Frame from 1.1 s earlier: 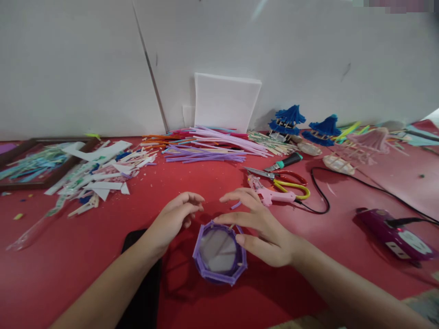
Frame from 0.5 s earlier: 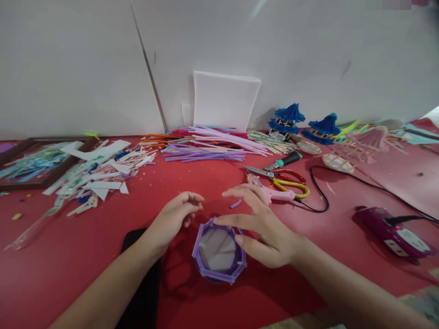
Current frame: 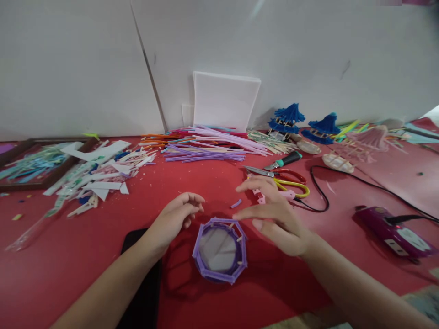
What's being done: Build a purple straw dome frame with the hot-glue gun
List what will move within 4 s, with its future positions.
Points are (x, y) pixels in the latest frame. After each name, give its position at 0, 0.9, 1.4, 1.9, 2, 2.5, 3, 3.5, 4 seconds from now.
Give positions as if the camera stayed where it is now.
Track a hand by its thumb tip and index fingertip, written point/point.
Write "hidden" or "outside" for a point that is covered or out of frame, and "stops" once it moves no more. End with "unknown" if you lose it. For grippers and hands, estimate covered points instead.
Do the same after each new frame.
purple octagonal straw frame: (219, 250) (219, 250) (219, 250) (217, 207) (206, 194) (197, 196) (199, 197) (201, 198) (205, 202)
left hand: (198, 208)/(203, 202) (199, 211)/(203, 203) (195, 266)/(203, 220) (215, 239)/(194, 202) (210, 226)/(183, 193) (201, 224)/(177, 195) (202, 229)/(182, 198) (204, 228)/(184, 202) (211, 229)/(188, 207)
right hand: (253, 221)/(233, 222) (254, 220)/(235, 227) (251, 238)/(244, 231) (247, 194)/(238, 186) (250, 184)/(241, 172) (241, 200)/(229, 200) (238, 201)/(232, 204) (239, 199)/(234, 207) (242, 197)/(238, 210)

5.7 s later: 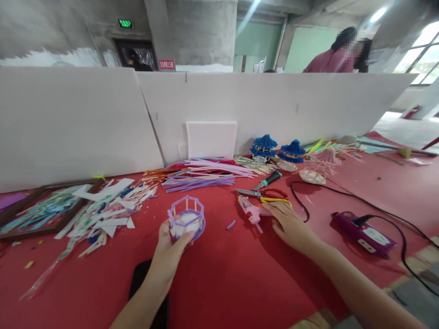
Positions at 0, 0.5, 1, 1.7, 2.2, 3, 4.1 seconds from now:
purple octagonal straw frame: (187, 219) (185, 220) (186, 219) (208, 226) (217, 235) (211, 248) (208, 231)
pink hot-glue gun: (252, 211) (289, 187) (280, 197) (295, 200) stops
left hand: (193, 229)/(179, 219) (189, 227)/(177, 217) (188, 226)/(175, 212) (207, 246)/(193, 217) (223, 257)/(205, 211) (215, 249)/(190, 209) (206, 244)/(208, 238)
right hand: (276, 222)/(259, 208) (276, 204)/(270, 203) (289, 202)/(277, 189) (233, 222)/(223, 205) (228, 231)/(223, 218) (233, 234)/(224, 236) (219, 245)/(215, 249)

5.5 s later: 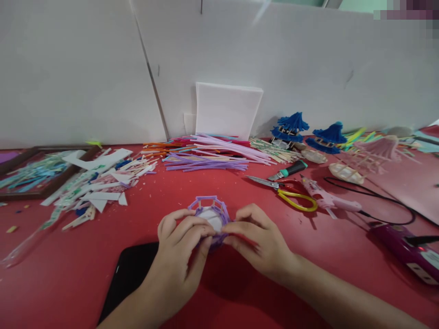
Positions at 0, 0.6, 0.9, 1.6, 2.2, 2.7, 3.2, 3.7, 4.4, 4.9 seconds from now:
purple octagonal straw frame: (209, 220) (209, 221) (210, 220) (210, 219) (209, 219) (209, 220) (209, 218) (211, 227) (216, 231) (213, 232)
left hand: (204, 239)/(215, 237) (208, 239)/(216, 240) (206, 237)/(219, 239) (205, 237)/(217, 237) (202, 239)/(217, 240) (205, 239)/(215, 236) (204, 237)/(215, 240) (202, 245)/(212, 243) (206, 247)/(212, 223) (221, 253)/(201, 205)
right hand: (228, 236)/(222, 232) (230, 233)/(219, 236) (230, 233)/(220, 236) (227, 235)/(219, 236) (233, 232)/(219, 240) (234, 227)/(226, 221) (230, 231)/(222, 233) (233, 240)/(224, 239) (250, 222)/(242, 216) (237, 227)/(236, 233)

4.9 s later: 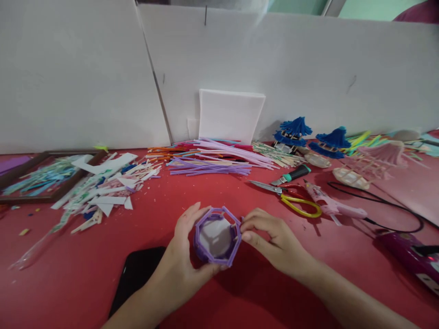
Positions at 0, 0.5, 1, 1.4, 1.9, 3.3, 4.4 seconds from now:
left hand: (225, 258)/(205, 210) (226, 267)/(205, 216) (225, 265)/(204, 219) (223, 263)/(203, 220) (222, 260)/(201, 213) (228, 264)/(209, 212) (211, 256)/(208, 263)
right hand: (241, 233)/(240, 239) (246, 230)/(246, 242) (247, 232)/(243, 234) (246, 231)/(247, 241) (260, 211)/(263, 231) (248, 217)/(239, 214) (225, 264)/(217, 270)

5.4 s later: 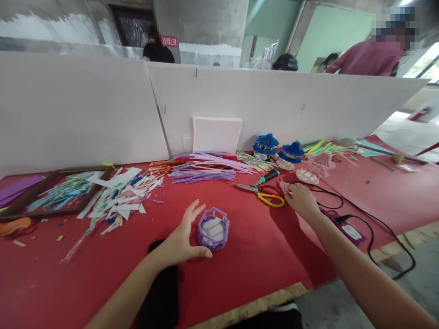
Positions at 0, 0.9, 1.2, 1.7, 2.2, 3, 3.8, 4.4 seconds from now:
long purple straw: hidden hidden hidden (208, 173) (200, 208) (202, 239) (205, 230) (193, 248)
left hand: (212, 253)/(198, 200) (217, 254)/(201, 210) (215, 264)/(200, 211) (216, 251)/(197, 213) (201, 240)/(193, 232) (201, 240)/(206, 243) (205, 229)/(208, 235) (205, 239)/(207, 248)
right hand: (286, 193)/(284, 193) (237, 174)/(232, 175) (221, 175)/(219, 171) (234, 178)/(232, 180) (238, 210)/(237, 214) (230, 216)/(229, 214) (232, 214)/(230, 219) (237, 214)/(235, 221)

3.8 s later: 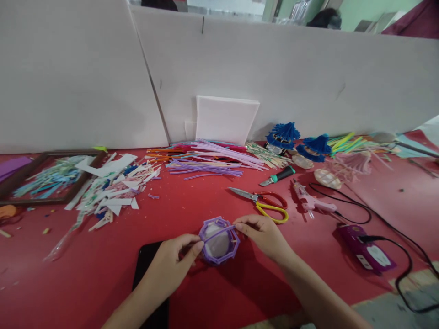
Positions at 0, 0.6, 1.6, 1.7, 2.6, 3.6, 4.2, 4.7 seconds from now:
scissors with yellow and red handles: (261, 202) (261, 202) (261, 202) (261, 202) (261, 202) (267, 221) (261, 291) (249, 279)
long purple straw: (202, 241) (186, 265) (184, 265) (185, 265) (194, 240) (184, 250) stops
left hand: (202, 242)/(205, 246) (201, 257)/(203, 266) (203, 254)/(202, 266) (203, 254)/(203, 265) (208, 232)/(207, 244) (206, 230)/(207, 236) (203, 231)/(207, 237) (201, 231)/(204, 238)
right hand: (236, 225)/(232, 229) (242, 225)/(238, 233) (232, 229)/(229, 236) (231, 228)/(229, 236) (228, 207)/(227, 215) (270, 229)/(275, 233) (262, 299)/(281, 316) (245, 285)/(266, 306)

